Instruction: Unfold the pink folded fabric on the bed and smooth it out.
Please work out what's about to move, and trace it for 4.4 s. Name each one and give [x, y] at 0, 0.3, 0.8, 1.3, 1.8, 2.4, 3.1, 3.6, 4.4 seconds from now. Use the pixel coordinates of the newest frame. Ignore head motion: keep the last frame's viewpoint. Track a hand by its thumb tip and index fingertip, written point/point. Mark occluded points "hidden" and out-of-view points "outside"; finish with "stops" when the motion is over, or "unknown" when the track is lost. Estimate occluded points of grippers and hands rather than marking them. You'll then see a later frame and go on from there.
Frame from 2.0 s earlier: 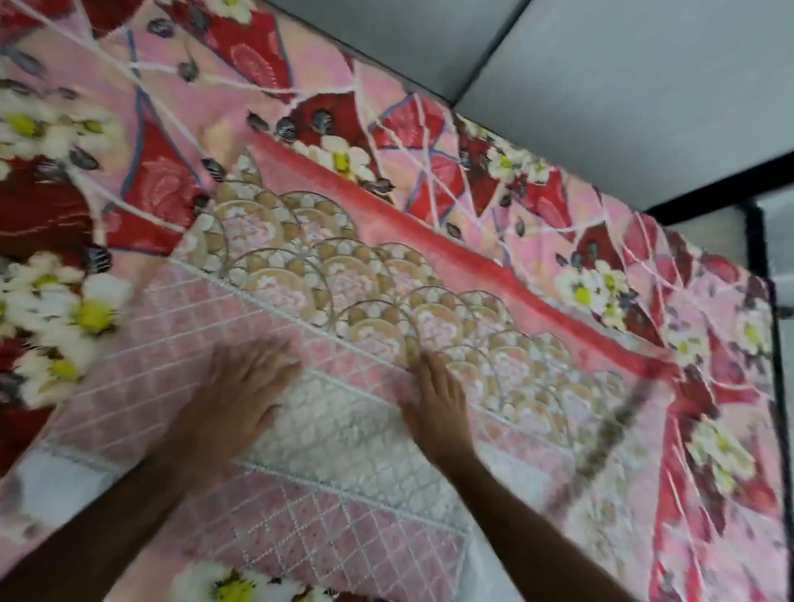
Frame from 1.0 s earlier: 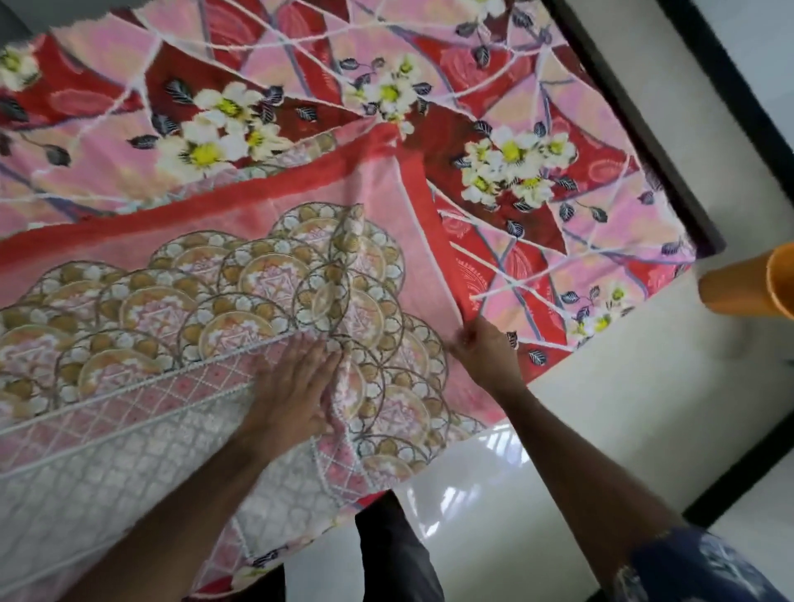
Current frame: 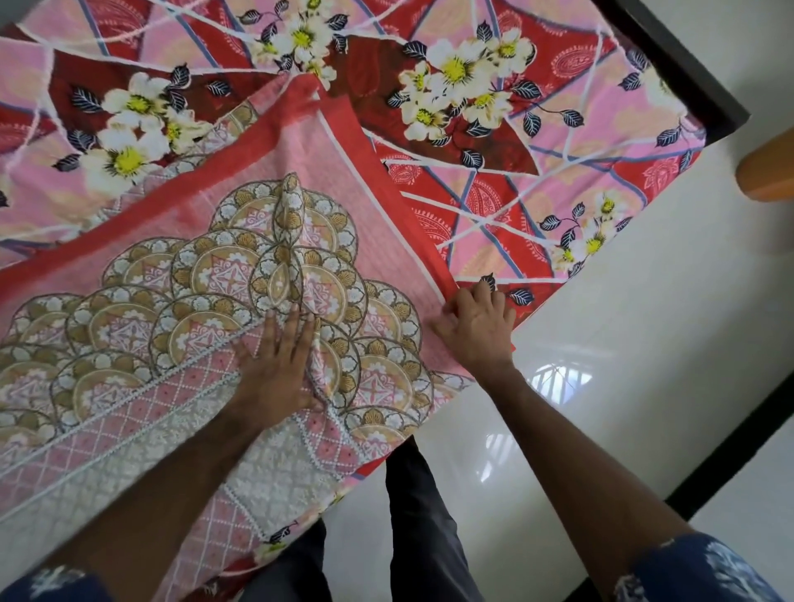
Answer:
pink patterned fabric with red border: [211, 354] [206, 359] [214, 354] [207, 356] [207, 356] [161, 386] [101, 382] outside [285, 105]
left hand: [329, 409]/[303, 316] [330, 407]/[303, 317] [331, 408]/[304, 317] [352, 434]/[343, 349] [324, 505]/[317, 438] [160, 595]/[157, 543] outside unknown
right hand: [431, 320]/[458, 309] [440, 324]/[460, 310] [469, 320]/[484, 317] [534, 323]/[548, 340] [434, 434]/[394, 390] [354, 489]/[325, 440] [336, 361]/[357, 358] unknown

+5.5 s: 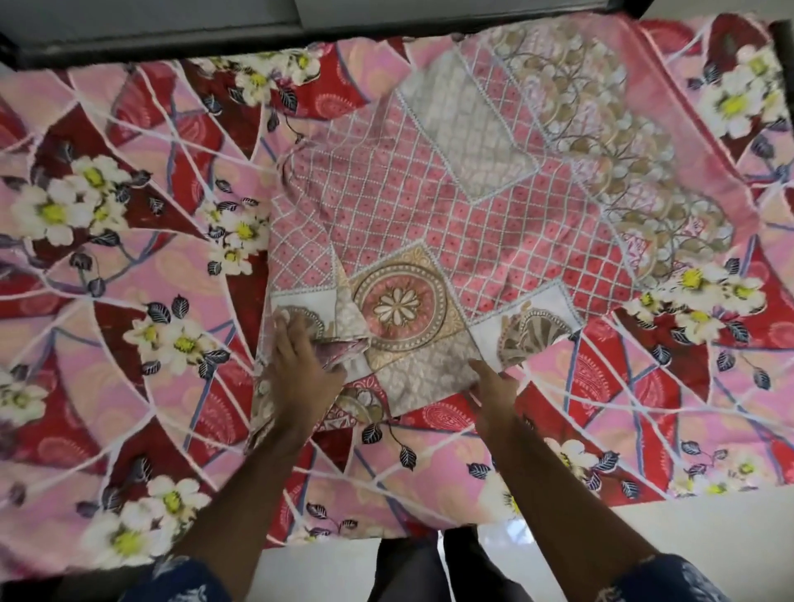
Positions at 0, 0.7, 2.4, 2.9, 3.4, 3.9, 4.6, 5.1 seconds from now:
pink patterned fabric with red border: [484, 223] [449, 226] [406, 251] [428, 241] hidden hidden outside outside
left hand: [352, 370]/[298, 310] [306, 310]/[290, 312] [176, 295]/[172, 290] [56, 192]/[95, 214] unknown
right hand: [460, 363]/[474, 373] [332, 394]/[340, 398] [263, 494]/[267, 491] outside unknown

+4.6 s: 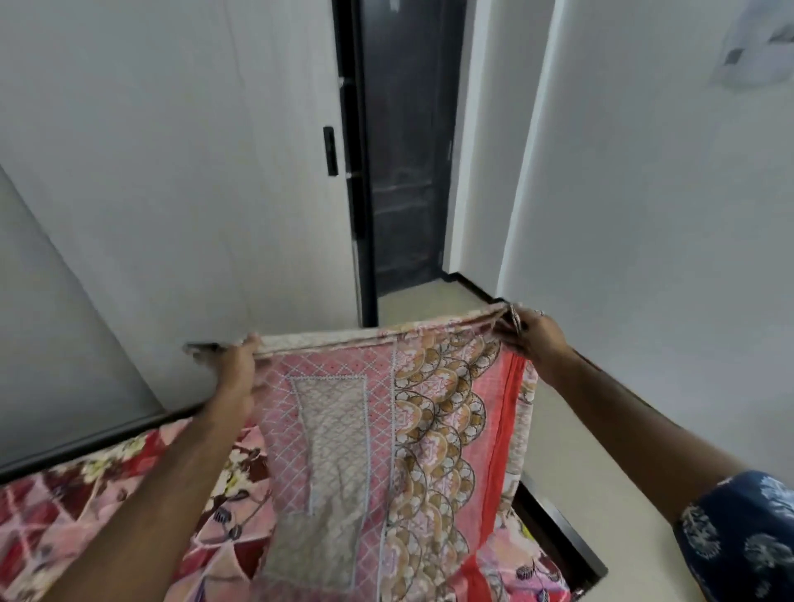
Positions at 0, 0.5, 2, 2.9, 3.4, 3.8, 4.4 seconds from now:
pink patterned fabric with red border: [385, 453] [355, 352] [442, 441] [443, 471] stops
left hand: [256, 335]/[263, 346] [273, 188]/[282, 196] [481, 499]/[473, 509] outside [553, 495]/[538, 485] [518, 404]/[498, 392] [444, 344]/[426, 345]
right hand: [515, 311]/[499, 321] [457, 188]/[451, 192] [636, 434]/[629, 435] [668, 569]/[660, 557] [615, 446]/[590, 431] [558, 368]/[538, 354] [463, 306]/[446, 304]

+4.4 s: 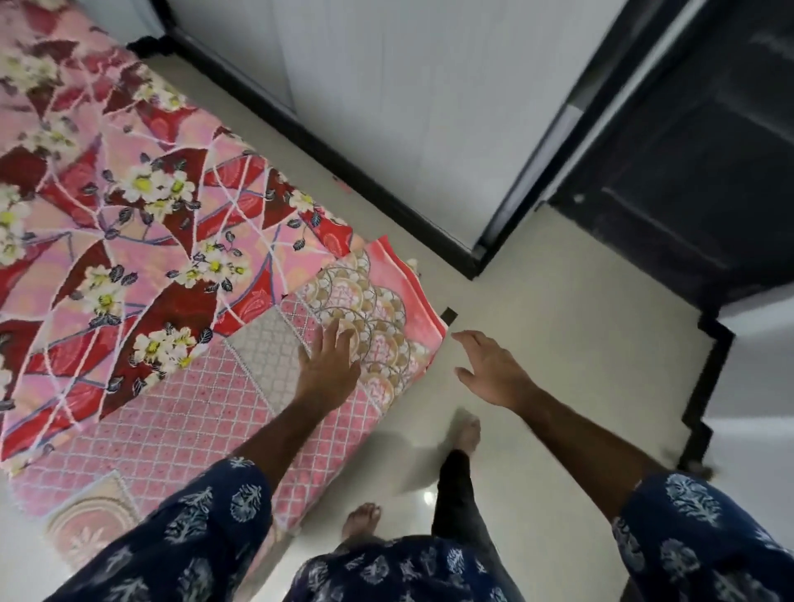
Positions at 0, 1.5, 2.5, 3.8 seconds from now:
pink patterned fabric with red border: [236, 403] [319, 374] [320, 353] [321, 336]
left hand: [359, 359]/[350, 330] [448, 304]/[439, 330] [430, 302]/[432, 314] [409, 247]/[414, 256]
right hand: [459, 369]/[457, 332] [357, 272]/[348, 272] [367, 249]/[359, 254] [342, 205]/[339, 208]

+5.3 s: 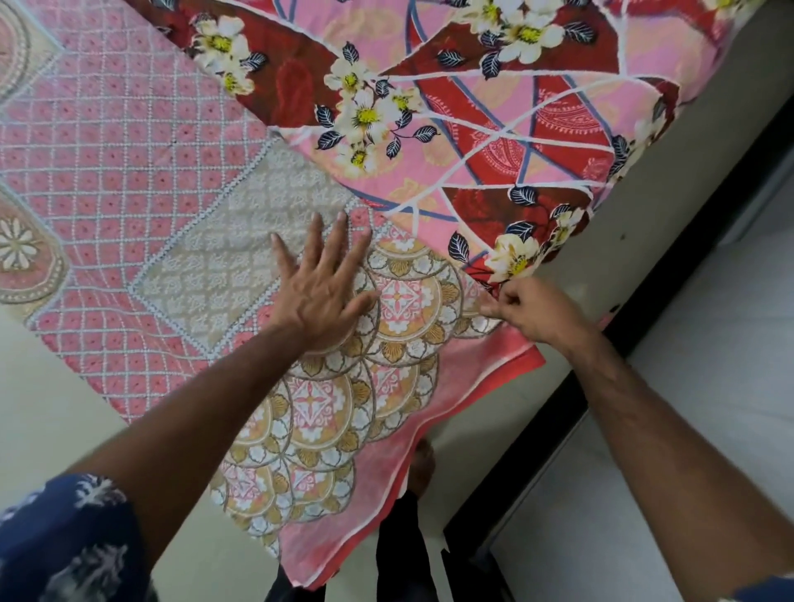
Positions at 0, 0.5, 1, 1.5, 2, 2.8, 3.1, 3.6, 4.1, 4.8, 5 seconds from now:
pink patterned fabric with red border: [217, 285] [202, 248] stops
left hand: [377, 285]/[362, 229] [328, 203]/[330, 157] [288, 313]/[328, 276] [284, 368]/[328, 332] [242, 336]/[277, 291] [79, 173]/[114, 127] [131, 143]/[166, 96] [183, 127]/[207, 71] [196, 133]/[242, 110] [88, 76]/[129, 47] outside
right hand: [479, 310]/[508, 321] [295, 331]/[306, 274] [465, 311]/[464, 311] [391, 399]/[427, 389] [308, 371]/[349, 334] [299, 231]/[351, 213] [321, 222]/[373, 213] [301, 188]/[349, 170] [320, 175]/[348, 130] [47, 177]/[52, 137] [51, 109]/[64, 68]

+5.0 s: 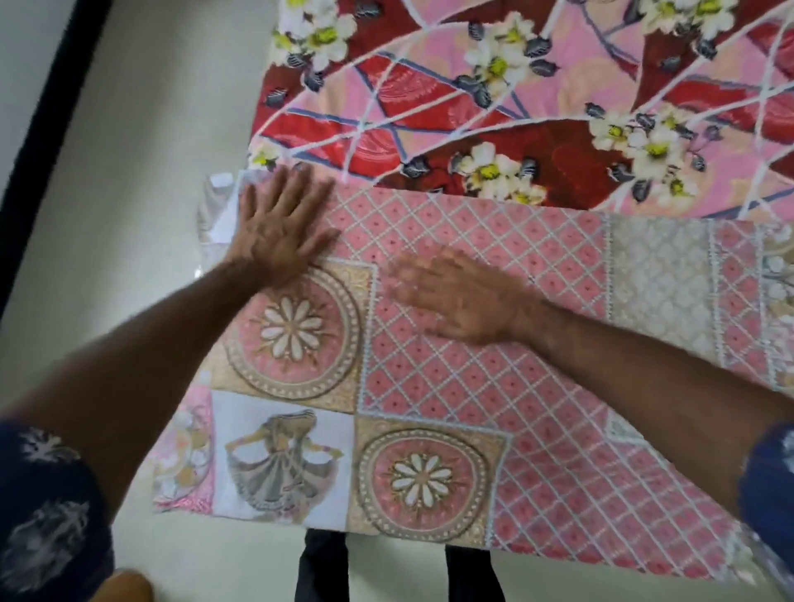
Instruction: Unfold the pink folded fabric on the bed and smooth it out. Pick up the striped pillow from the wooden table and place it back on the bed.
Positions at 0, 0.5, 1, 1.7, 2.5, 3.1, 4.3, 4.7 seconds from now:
left hand: [334, 228]/[325, 180] [204, 269]/[249, 280] [201, 304]/[204, 320] [241, 393]/[247, 338] [491, 430]/[519, 374] [677, 351]/[695, 298] [353, 589]/[334, 428] unknown
right hand: [416, 323]/[386, 280] [242, 361]/[203, 335] [217, 204]/[245, 194] [306, 477]/[264, 444] [565, 487]/[570, 414] outside [625, 543]/[655, 406] unknown

